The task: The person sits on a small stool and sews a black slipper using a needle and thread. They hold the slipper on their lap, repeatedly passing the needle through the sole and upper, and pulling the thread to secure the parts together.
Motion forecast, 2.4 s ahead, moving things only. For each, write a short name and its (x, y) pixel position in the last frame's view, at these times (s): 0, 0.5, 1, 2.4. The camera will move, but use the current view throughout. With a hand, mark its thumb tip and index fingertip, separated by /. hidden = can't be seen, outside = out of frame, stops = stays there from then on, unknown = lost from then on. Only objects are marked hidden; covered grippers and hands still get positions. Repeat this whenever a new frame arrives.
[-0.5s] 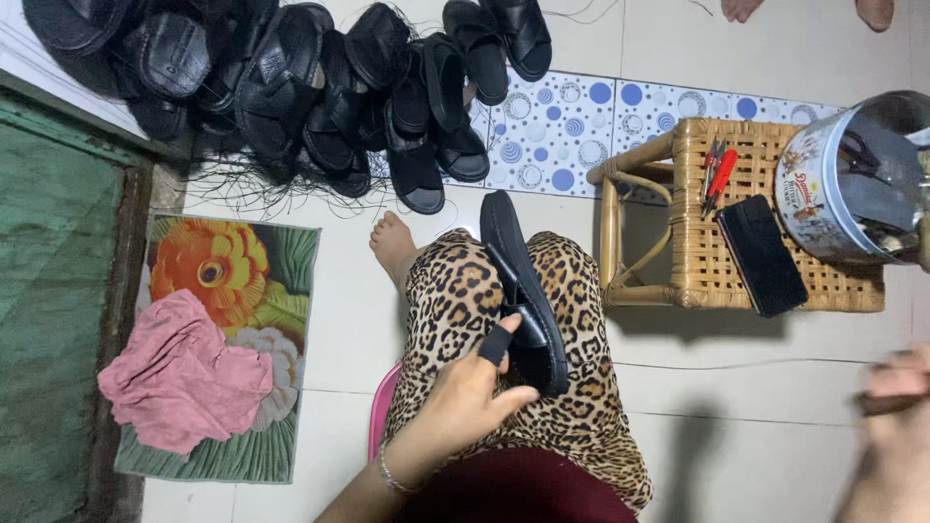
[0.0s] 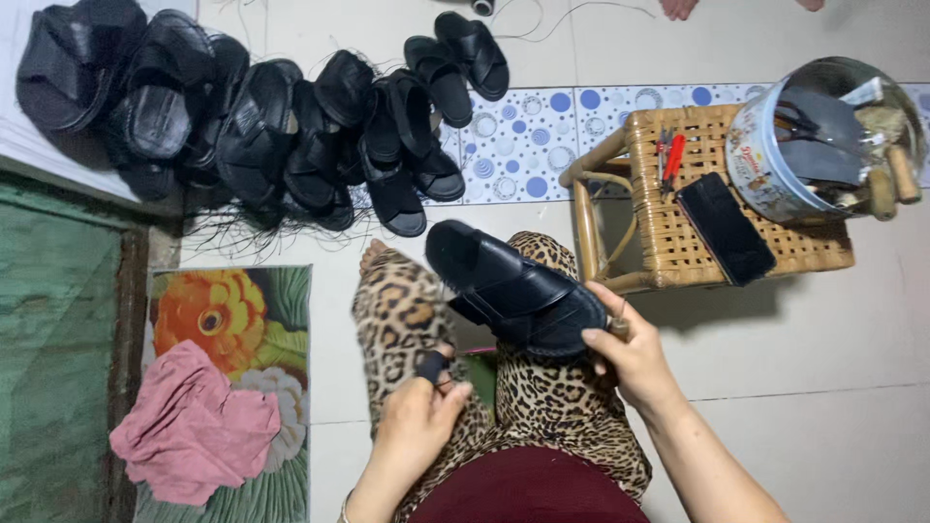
black cross-strap slipper: (516, 292) (502, 312) (489, 322) (501, 281)
wooden-handled sewing awl with thread: (619, 324) (640, 322) (619, 328) (580, 354)
left hand: (467, 387)/(443, 363) (448, 346)/(459, 317) (461, 385)/(454, 351) (480, 369)/(485, 356)
right hand: (583, 336)/(588, 286) (622, 335)/(598, 285) (645, 294)/(594, 279) (555, 358)/(555, 333)

